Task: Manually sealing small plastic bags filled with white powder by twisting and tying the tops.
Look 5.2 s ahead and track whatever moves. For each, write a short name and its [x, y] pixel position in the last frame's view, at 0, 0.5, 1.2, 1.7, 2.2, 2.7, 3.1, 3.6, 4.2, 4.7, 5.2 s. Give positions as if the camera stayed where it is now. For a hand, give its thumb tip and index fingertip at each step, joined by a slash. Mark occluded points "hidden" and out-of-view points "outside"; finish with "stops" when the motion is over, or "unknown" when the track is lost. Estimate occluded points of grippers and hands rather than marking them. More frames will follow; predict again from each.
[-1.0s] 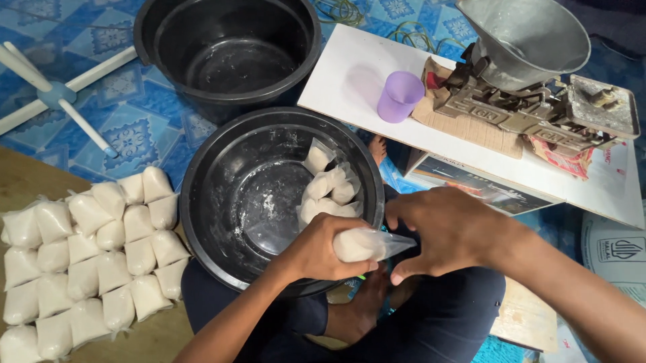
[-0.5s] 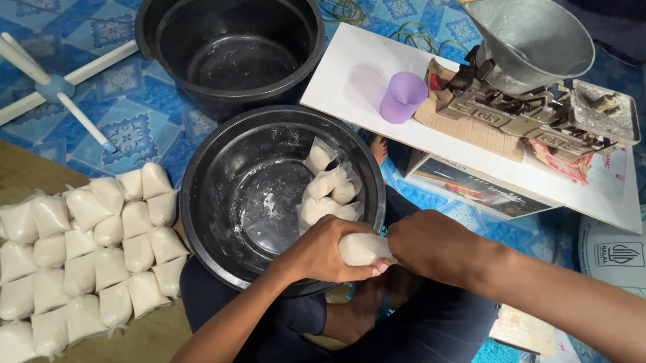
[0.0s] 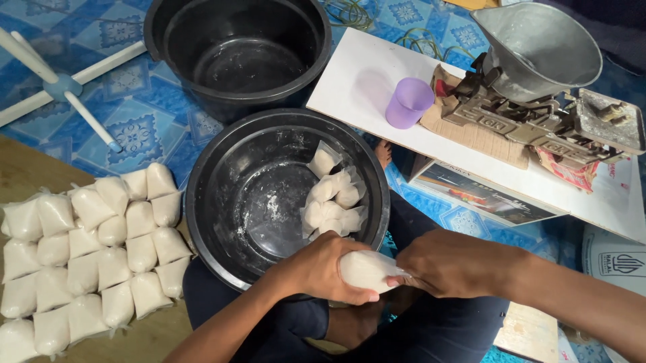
small plastic bag of white powder: [367, 271] [366, 281] [376, 251] [388, 233] [399, 225] [408, 246] [394, 259] [379, 271] [373, 291] [373, 299] [375, 292]
left hand: [374, 300]/[373, 269] [370, 310]/[380, 270] [396, 279]/[408, 231] [393, 222]/[395, 220] [384, 211]/[387, 207] [419, 271]/[423, 229] [411, 272]/[394, 263] [398, 295]/[395, 262] [383, 308]/[387, 281] [380, 316]/[379, 291] [384, 311]/[377, 289]
right hand: [390, 288]/[423, 284] [404, 293]/[434, 294] [389, 260]/[420, 271] [406, 233]/[421, 239] [409, 221]/[416, 227] [428, 244]/[448, 257] [444, 288]/[445, 253] [388, 322]/[431, 277] [404, 297]/[434, 295] [397, 302]/[453, 292] [402, 288]/[449, 291]

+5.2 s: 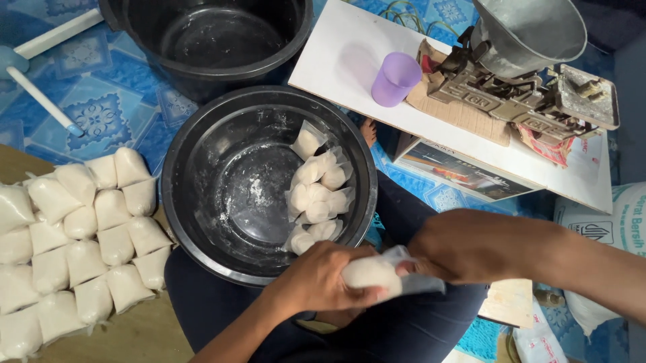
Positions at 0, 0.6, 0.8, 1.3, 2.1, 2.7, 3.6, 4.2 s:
small plastic bag of white powder: [372, 276] [370, 245] [375, 237] [398, 218] [379, 212] [376, 207] [380, 209] [379, 204]
left hand: [384, 296]/[373, 272] [382, 249]/[369, 248] [386, 246]/[385, 229] [388, 202]/[391, 202] [360, 210]/[349, 200] [360, 198]/[349, 197] [368, 213]/[359, 195] [372, 211]/[351, 201]
right hand: [400, 271]/[446, 271] [390, 237]/[391, 229] [394, 227]/[392, 223] [413, 202]/[407, 200] [384, 198]/[390, 199] [386, 205]/[394, 198] [383, 204]/[393, 198] [393, 202]/[400, 198]

